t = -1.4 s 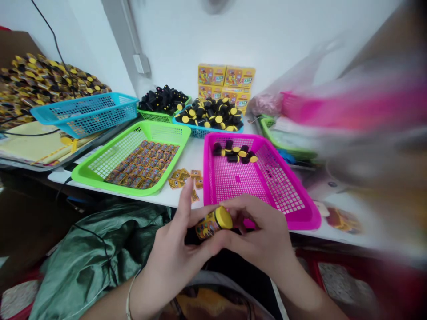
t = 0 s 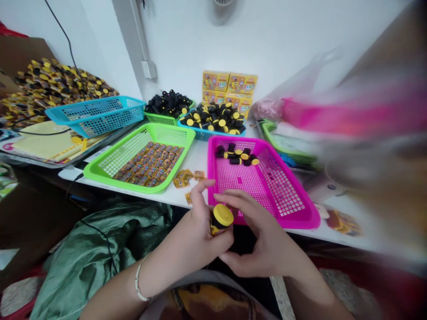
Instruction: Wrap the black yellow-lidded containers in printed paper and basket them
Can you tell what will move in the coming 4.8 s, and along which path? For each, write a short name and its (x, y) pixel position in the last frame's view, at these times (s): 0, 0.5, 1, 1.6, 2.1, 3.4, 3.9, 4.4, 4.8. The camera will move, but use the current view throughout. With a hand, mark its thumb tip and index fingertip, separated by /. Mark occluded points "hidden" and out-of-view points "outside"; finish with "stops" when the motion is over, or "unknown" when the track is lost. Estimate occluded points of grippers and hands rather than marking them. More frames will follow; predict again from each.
black container with yellow lid: (220, 219) (220, 219) (215, 213) (224, 222) (226, 246) hidden hidden hidden hidden
black container with yellow lid: hidden hidden hidden hidden hidden hidden hidden (274, 202) (288, 244)
yellow printed paper sleeve: (217, 228) (214, 225) (212, 222) (216, 237) (222, 256) hidden hidden hidden hidden
left hand: (225, 228)/(215, 183) (221, 219)/(218, 188) (230, 220)/(210, 178) (236, 233)/(222, 178) unknown
right hand: (224, 245)/(213, 199) (218, 235)/(218, 215) (215, 253)/(222, 198) (230, 243)/(223, 224) (247, 273)/(229, 246) (264, 183)/(259, 178) (234, 161)/(235, 161) (276, 209)/(265, 203) (289, 256)/(287, 244)

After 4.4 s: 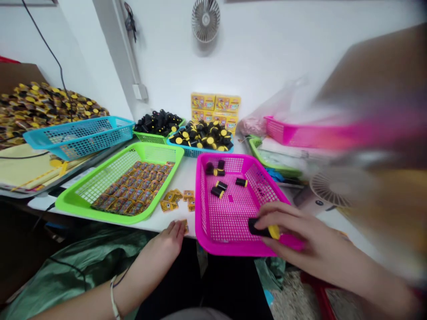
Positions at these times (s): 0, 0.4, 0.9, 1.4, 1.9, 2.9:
black container with yellow lid: (263, 228) (282, 280) (263, 267) (241, 259) (224, 265) (219, 275)
yellow printed paper sleeve: (178, 221) (177, 220) (181, 255) (207, 264) (199, 273) (204, 279)
right hand: (266, 237)/(254, 230) (284, 296)/(281, 281) (263, 281)/(268, 251) (241, 262)/(244, 235) (227, 286)/(233, 244) outside/(227, 265)

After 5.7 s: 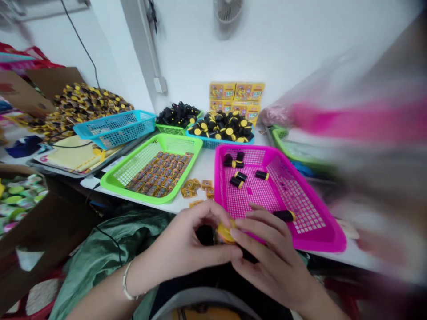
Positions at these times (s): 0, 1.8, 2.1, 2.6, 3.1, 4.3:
black container with yellow lid: (284, 217) (312, 261) (305, 268) (284, 254) (249, 250) (223, 234)
yellow printed paper sleeve: (195, 204) (195, 204) (202, 206) (227, 245) (236, 264) (218, 244)
left hand: (241, 252)/(231, 230) (187, 220)/(200, 217) (194, 214)/(199, 214) (231, 253)/(220, 214) (228, 253)/(228, 210) (241, 247)/(201, 200)
right hand: (237, 246)/(228, 233) (300, 270)/(317, 262) (292, 271)/(303, 263) (276, 260)/(281, 233) (251, 247)/(245, 222) (227, 250)/(226, 227)

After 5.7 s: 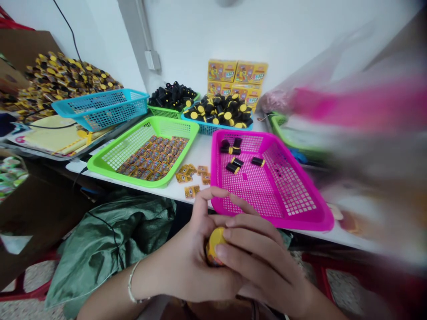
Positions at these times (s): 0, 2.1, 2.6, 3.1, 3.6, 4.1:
black container with yellow lid: (233, 168) (246, 172) (268, 232) (272, 263) (266, 220) (252, 226)
yellow printed paper sleeve: (192, 191) (192, 191) (191, 193) (193, 186) (216, 218) (222, 228)
left hand: (240, 277)/(235, 208) (180, 120)/(179, 117) (181, 201)/(195, 196) (186, 193)/(193, 196) (213, 224)/(208, 227) (221, 235)/(233, 219)
right hand: (239, 263)/(214, 254) (247, 179)/(247, 184) (264, 241)/(285, 242) (272, 277)/(274, 256) (262, 225)/(271, 203) (254, 228)/(250, 204)

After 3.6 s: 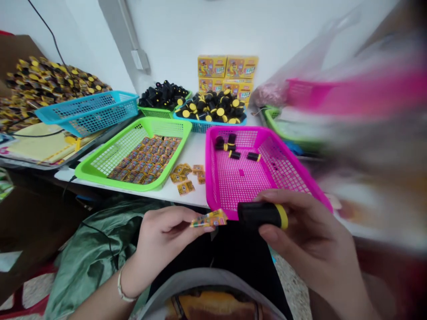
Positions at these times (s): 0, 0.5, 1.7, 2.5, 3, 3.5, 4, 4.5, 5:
black container with yellow lid: (262, 217) (246, 226) (226, 239) (207, 252) (206, 256) (206, 246) hidden hidden hidden
yellow printed paper sleeve: (209, 220) (213, 231) (209, 238) (197, 267) hidden hidden hidden hidden hidden
left hand: (209, 225)/(204, 229) (215, 237)/(228, 218) (232, 268)/(214, 187) (243, 281)/(238, 203) (237, 283)/(221, 188) (246, 284)/(224, 191) (168, 128)/(163, 125) unknown
right hand: (258, 223)/(266, 199) (249, 228)/(244, 201) (222, 266)/(212, 234) (209, 272)/(207, 249) (233, 276)/(206, 263) unknown

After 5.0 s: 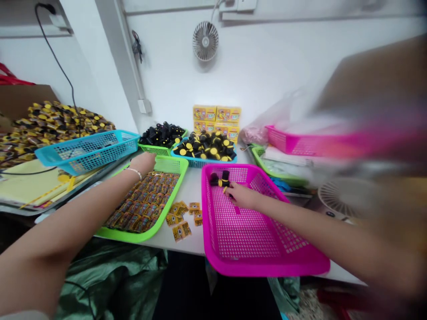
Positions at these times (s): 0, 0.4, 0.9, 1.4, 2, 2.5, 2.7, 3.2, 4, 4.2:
black container with yellow lid: (228, 192) (239, 222) (287, 293) (276, 289) (252, 283) (235, 289) (221, 295) (217, 296) (223, 302) (215, 286)
yellow printed paper sleeve: (181, 231) (181, 231) (184, 235) (205, 297) (233, 301) (217, 297) (214, 300) (215, 310) outside (212, 302)
left hand: (168, 162)/(166, 155) (178, 264)/(188, 246) (167, 255)/(186, 241) (209, 288)/(206, 287) (226, 302)/(205, 246) outside/(189, 245) (230, 315)/(196, 252) outside/(192, 224) outside/(239, 240) (234, 304)/(222, 256)
right hand: (222, 197)/(224, 196) (241, 225)/(234, 228) (287, 303)/(281, 278) (273, 308)/(274, 279) (258, 287)/(259, 271) (243, 305)/(256, 296) (235, 316)/outside outside/(215, 289) outside/(223, 309) (225, 309)/(222, 284)

